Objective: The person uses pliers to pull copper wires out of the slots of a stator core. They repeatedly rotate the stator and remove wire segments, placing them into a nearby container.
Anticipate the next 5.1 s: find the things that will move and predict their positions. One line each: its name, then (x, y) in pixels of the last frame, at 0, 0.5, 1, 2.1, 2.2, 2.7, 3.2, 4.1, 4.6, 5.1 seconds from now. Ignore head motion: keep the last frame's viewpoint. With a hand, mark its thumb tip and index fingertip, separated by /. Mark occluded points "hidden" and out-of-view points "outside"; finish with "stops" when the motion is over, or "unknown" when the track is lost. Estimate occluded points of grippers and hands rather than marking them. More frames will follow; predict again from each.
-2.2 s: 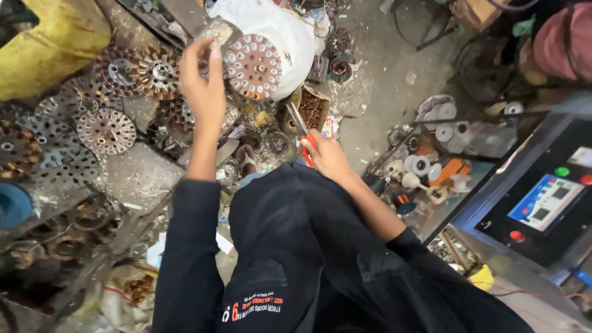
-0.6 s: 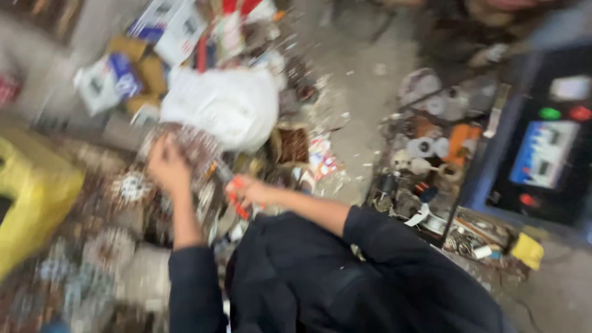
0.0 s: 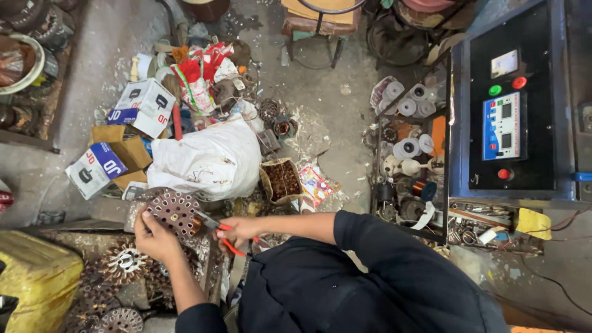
red-handled pliers: (222, 228) (213, 221) (246, 209) (230, 230) (230, 231) (227, 233) (229, 232) (226, 232) (222, 235) (236, 221)
brown stripped stator core: (173, 214) (172, 216) (171, 217) (158, 218) (161, 218) stops
bunch of copper wire pieces: hidden hidden hidden (105, 235) (116, 227) (134, 223) (136, 226) (137, 228) (136, 232) hidden
left hand: (145, 214)/(145, 207) (141, 212)/(141, 206) (140, 215)/(139, 208) (107, 216)/(111, 219) (120, 209)/(117, 212) (138, 205)/(135, 205) (139, 208)/(136, 207) (138, 210)/(137, 210) (133, 215)/(132, 213) (132, 216)/(135, 222)
right hand: (217, 235)/(219, 237) (220, 225)/(218, 217) (241, 215)/(245, 216) (229, 235)/(235, 230) (228, 236)/(235, 230) (228, 239)/(234, 234) (228, 240)/(235, 236) (227, 239)/(233, 235) (220, 238)/(219, 241) (234, 229)/(234, 218)

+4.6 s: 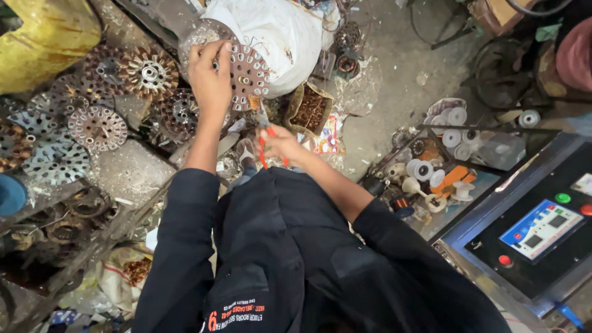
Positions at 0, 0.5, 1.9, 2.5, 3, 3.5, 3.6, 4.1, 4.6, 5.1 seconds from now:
red-handled pliers: (266, 131) (288, 130) (289, 155) (322, 151) (326, 149) (316, 150) (314, 149) (303, 145) (307, 142) (321, 141)
brown stripped stator core: (241, 78) (239, 75) (228, 86) (235, 90) (182, 133) (150, 206) (132, 199) (78, 157) (97, 164) (97, 164)
copper-wound stator: (149, 72) (149, 72) (149, 72) (149, 72) (149, 72) (149, 72) (149, 72) (149, 72) (149, 72) (179, 75)
bunch of copper wire pieces: (215, 64) hidden (267, 120) hidden hidden hidden hidden hidden hidden hidden
left hand: (227, 46)/(224, 42) (222, 45)/(216, 53) (281, 110)/(279, 110) (254, 67)/(236, 61) (207, 118)/(198, 117) (163, 185)/(162, 189) (147, 177)/(147, 181) (111, 152)/(101, 155) (156, 110)/(168, 111) (163, 76)/(176, 82)
right hand: (264, 132)/(259, 133) (282, 136)/(287, 126) (278, 155)/(275, 149) (316, 157)/(314, 155) (321, 154)/(319, 153) (313, 155)/(312, 153) (310, 154)/(309, 152) (297, 149)/(298, 148) (303, 148)/(302, 143) (317, 152)/(320, 148)

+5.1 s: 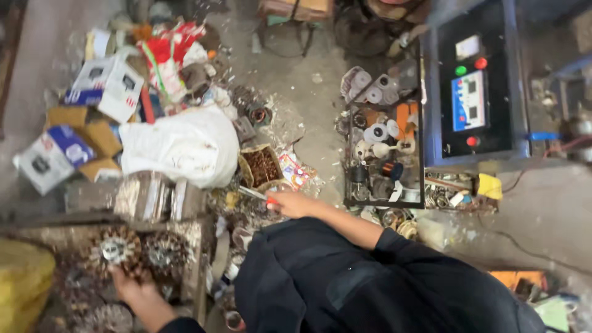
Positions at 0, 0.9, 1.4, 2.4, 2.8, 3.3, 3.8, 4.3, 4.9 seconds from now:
red-handled pliers: (266, 198) (268, 199) (267, 203) (210, 216) (211, 210) (209, 213) (205, 204) (208, 216) (204, 215)
copper-wound stator: (115, 252) (107, 224) (138, 207) (150, 206) (151, 210) (157, 217) (165, 203) (161, 209) (158, 212)
left hand: (104, 263)/(120, 258) (110, 241)/(93, 240) (154, 221)/(147, 213) (112, 185)/(104, 190) (126, 197)/(119, 199) (130, 203)/(122, 206) (143, 197)/(132, 196) (135, 203)/(125, 206) (129, 212)/(124, 219)
right hand: (270, 208)/(270, 203) (267, 206)/(265, 203) (267, 211)/(265, 208) (212, 222)/(216, 217) (217, 218)/(223, 209) (221, 216)/(222, 210) (225, 215)/(225, 209) (209, 218)/(208, 228) (205, 225)/(208, 220)

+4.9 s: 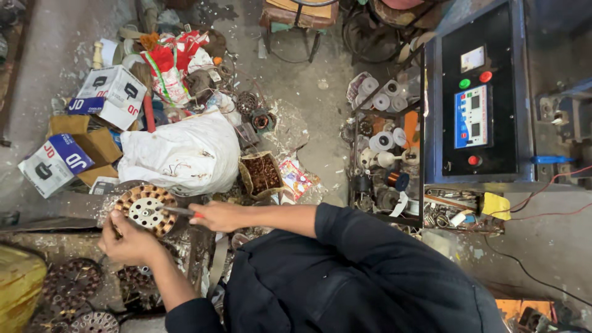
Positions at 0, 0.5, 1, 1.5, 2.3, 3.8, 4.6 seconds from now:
red-handled pliers: (192, 214) (232, 203) (212, 221) (203, 242) (191, 206) (204, 204) (214, 209)
copper-wound stator: (147, 211) (131, 211) (128, 211) (140, 208) (130, 215) (144, 202) (137, 208)
bunch of copper wire pieces: hidden hidden hidden hidden (83, 224) (109, 220) (84, 254)
left hand: (116, 214)/(112, 219) (100, 225)/(93, 227) (113, 234)/(103, 232) (128, 228)/(143, 240) (90, 208)/(83, 212) (111, 201)/(107, 205) (81, 230)/(63, 239)
right hand: (193, 223)/(198, 218) (226, 208)/(224, 207) (213, 231)/(209, 227) (214, 253)/(204, 249) (196, 211)/(191, 200) (207, 213)/(211, 209) (215, 218)/(221, 217)

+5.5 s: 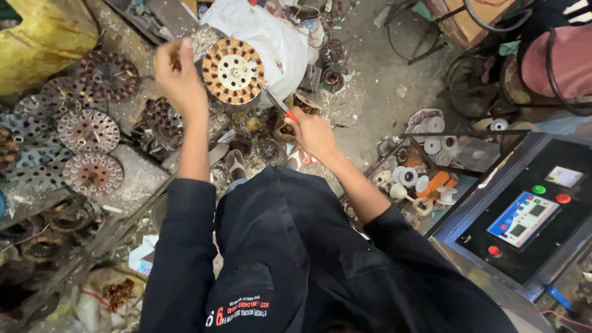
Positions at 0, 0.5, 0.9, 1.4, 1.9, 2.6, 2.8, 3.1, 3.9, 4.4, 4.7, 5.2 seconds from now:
red-handled pliers: (287, 113) (287, 91) (275, 108) (288, 112) (301, 127) (255, 130) (278, 124) (281, 117) (267, 111) (282, 116) (298, 124) (272, 122)
copper-wound stator: (233, 71) (237, 69) (238, 82) (250, 79) (242, 76) (236, 64) (236, 64) (234, 71) (238, 72) (243, 75) (240, 74) (235, 66)
bunch of copper wire pieces: (175, 61) (207, 50) (209, 50) (213, 50) (216, 50) (181, 57) (170, 60) (199, 42) (211, 57) (215, 52) (205, 55) (206, 84)
left hand: (188, 41)/(187, 51) (224, 36)/(216, 37) (230, 47)/(220, 48) (248, 45)/(237, 41) (233, 41)/(222, 33) (221, 55)/(223, 71) (192, 37)/(191, 50) (219, 30)/(209, 30) (229, 46)/(218, 41) (234, 46)/(224, 40) (222, 46)/(215, 42) (181, 64)/(196, 52)
right hand: (285, 120)/(292, 117) (293, 101)/(297, 96) (274, 114)/(275, 120) (288, 123)/(289, 118) (299, 129)/(300, 134) (257, 137)/(260, 135) (276, 131)/(278, 130) (282, 124)/(291, 121) (267, 114)/(264, 123) (279, 122)/(283, 128) (293, 128)/(295, 135) (268, 130)/(271, 133)

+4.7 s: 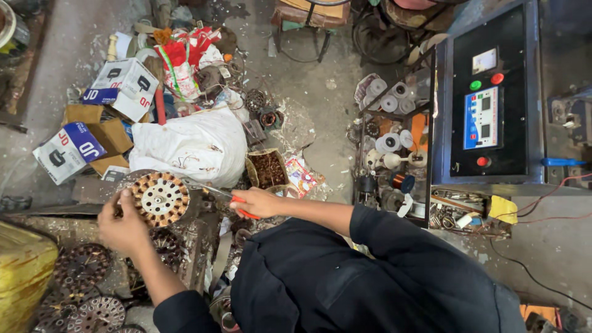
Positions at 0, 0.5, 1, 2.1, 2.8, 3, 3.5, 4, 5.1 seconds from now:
red-handled pliers: (232, 198) (207, 216) (209, 223) (196, 215) (191, 211) (203, 207) (220, 205) (204, 224) (208, 215)
copper-wound stator: (159, 199) (141, 204) (141, 204) (141, 214) (138, 213) (139, 210) (139, 206) (133, 203) (159, 207)
bunch of copper wire pieces: (117, 211) (126, 238) (122, 244) (110, 214) (107, 216) (102, 217) (105, 221) (153, 219) hidden
left hand: (126, 194)/(119, 194) (92, 243)/(100, 222) (94, 233)/(113, 236) (119, 193)/(112, 200) (109, 197)/(103, 204) (109, 201)/(99, 204) (111, 204)/(101, 204) (115, 219)/(130, 210) (137, 186)/(125, 187)
right hand: (230, 205)/(237, 208) (208, 225)/(215, 223) (217, 226)/(214, 221) (198, 217)/(204, 224) (191, 216)/(195, 211) (201, 213)/(205, 214) (220, 210)/(220, 213) (206, 230)/(207, 228) (210, 216)/(210, 224)

